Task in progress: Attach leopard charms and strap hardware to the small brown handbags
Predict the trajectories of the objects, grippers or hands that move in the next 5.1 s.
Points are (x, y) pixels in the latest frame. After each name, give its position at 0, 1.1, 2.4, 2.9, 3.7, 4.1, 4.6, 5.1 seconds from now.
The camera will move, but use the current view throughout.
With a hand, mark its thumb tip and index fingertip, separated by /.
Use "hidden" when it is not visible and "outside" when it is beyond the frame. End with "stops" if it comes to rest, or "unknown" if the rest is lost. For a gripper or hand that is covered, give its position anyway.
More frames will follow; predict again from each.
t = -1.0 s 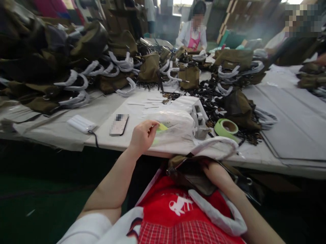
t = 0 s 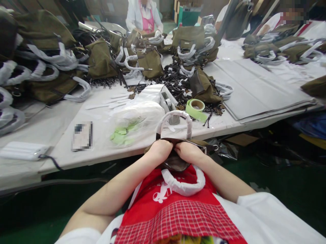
small brown handbag with white-wrapped handles: (176, 157) (183, 167) (187, 167) (186, 166) (189, 163) (188, 160) (194, 155) (193, 157)
left hand: (169, 147)/(170, 150) (173, 160)/(184, 153) (177, 151)/(174, 157) (177, 150)/(174, 156) (180, 143)/(178, 149) (179, 143)/(177, 147) (182, 146)/(180, 150) (179, 147)/(178, 151)
right hand: (175, 149)/(176, 152) (171, 155)/(171, 161) (184, 137)/(183, 139) (181, 135)/(178, 135) (201, 124)/(199, 124) (215, 113)/(212, 118) (202, 126)/(200, 130) (200, 127)/(199, 131)

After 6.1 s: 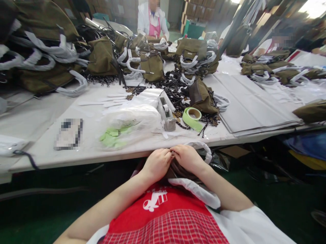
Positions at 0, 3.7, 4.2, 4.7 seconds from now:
small brown handbag with white-wrapped handles: (177, 171) hidden hidden (160, 172)

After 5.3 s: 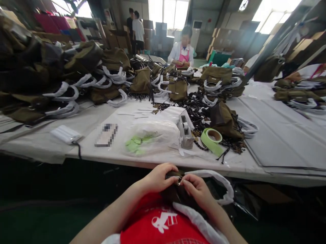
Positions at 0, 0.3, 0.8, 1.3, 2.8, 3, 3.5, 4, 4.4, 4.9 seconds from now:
small brown handbag with white-wrapped handles: (177, 192) (180, 191) (181, 191) (181, 184) (180, 172) (182, 178) (174, 184) (172, 184) (169, 185) (169, 186)
coiled black strap with white tie: hidden hidden hidden hidden (204, 112) (207, 108) (171, 148) (168, 150) (169, 150) (171, 156)
left hand: (176, 180)/(178, 174) (176, 179)/(178, 174) (177, 178)/(178, 172) (178, 177)/(179, 169) (206, 114)/(203, 111) (207, 114)/(207, 108) (166, 158)/(171, 156) (153, 161)/(153, 153) (159, 162)/(155, 166) (162, 171)/(165, 170)
right hand: (183, 180)/(181, 186) (183, 181)/(181, 187) (191, 169)/(190, 172) (192, 164)/(193, 168) (194, 163)/(188, 169) (194, 165)/(189, 170) (183, 169)/(181, 174) (177, 171)/(176, 175) (170, 175)/(169, 180) (167, 175)/(166, 180)

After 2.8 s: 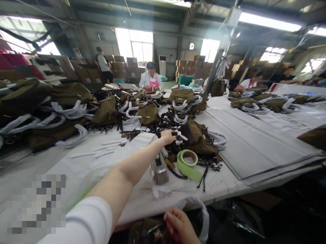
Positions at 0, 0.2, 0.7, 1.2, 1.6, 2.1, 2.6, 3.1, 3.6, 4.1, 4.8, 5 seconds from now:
small brown handbag with white-wrapped handles: (153, 232) outside outside outside outside outside outside outside outside outside outside outside
coiled black strap with white tie: (175, 134) (172, 133) (138, 195) (138, 195) (137, 197) (135, 211) (135, 210) (136, 209) (140, 207) (138, 208) (132, 213) (131, 214)
left hand: (177, 136)/(174, 133) (172, 141)/(172, 134) (130, 216)/(138, 208) (117, 222)/(117, 209) (122, 226)/(116, 234) outside/(127, 243) outside outside outside (136, 237)/(133, 238) outside outside
right hand: (168, 211)/(165, 220) (167, 216)/(166, 223) (151, 231)/(153, 236) (143, 239)/(146, 243) outside outside outside outside outside outside outside outside/(141, 236)

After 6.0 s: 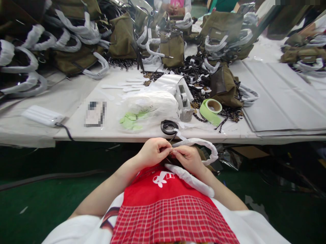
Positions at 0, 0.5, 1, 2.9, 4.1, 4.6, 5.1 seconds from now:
small brown handbag with white-wrapped handles: (175, 160) (175, 159) (174, 160) (177, 155) (174, 147) (175, 150) (176, 153)
left hand: (171, 149)/(170, 154) (171, 151)/(171, 155) (171, 154)/(170, 160) (184, 149)/(184, 148) (166, 129)/(163, 134) unknown
right hand: (173, 152)/(169, 155) (173, 153)/(169, 157) (170, 157)/(168, 161) (176, 163)/(176, 163) (194, 105)/(197, 103) unknown

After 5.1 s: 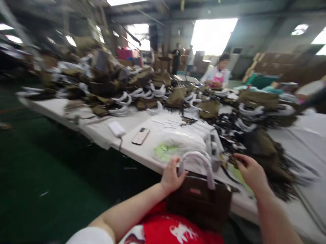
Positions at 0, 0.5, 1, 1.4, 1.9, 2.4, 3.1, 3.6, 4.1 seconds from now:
small brown handbag with white-wrapped handles: (199, 202) (198, 195) (197, 192) (197, 190) stops
leopard charm with metal ring: (232, 161) (215, 207) (217, 203) (210, 181) (209, 192) (206, 194) stops
left hand: (189, 173)/(183, 160) (207, 190)/(210, 203) (208, 197)/(206, 204) (208, 195)/(206, 204) (208, 193)/(205, 202) (201, 191)/(206, 187) (204, 192)/(203, 195) stops
right hand: (236, 160)/(235, 157) (220, 206)/(216, 199) (221, 202)/(219, 197) (233, 191)/(220, 181) (209, 196)/(209, 195) (210, 191)/(209, 201) (206, 197)/(204, 198) (211, 191)/(206, 198) (212, 193)/(212, 207)

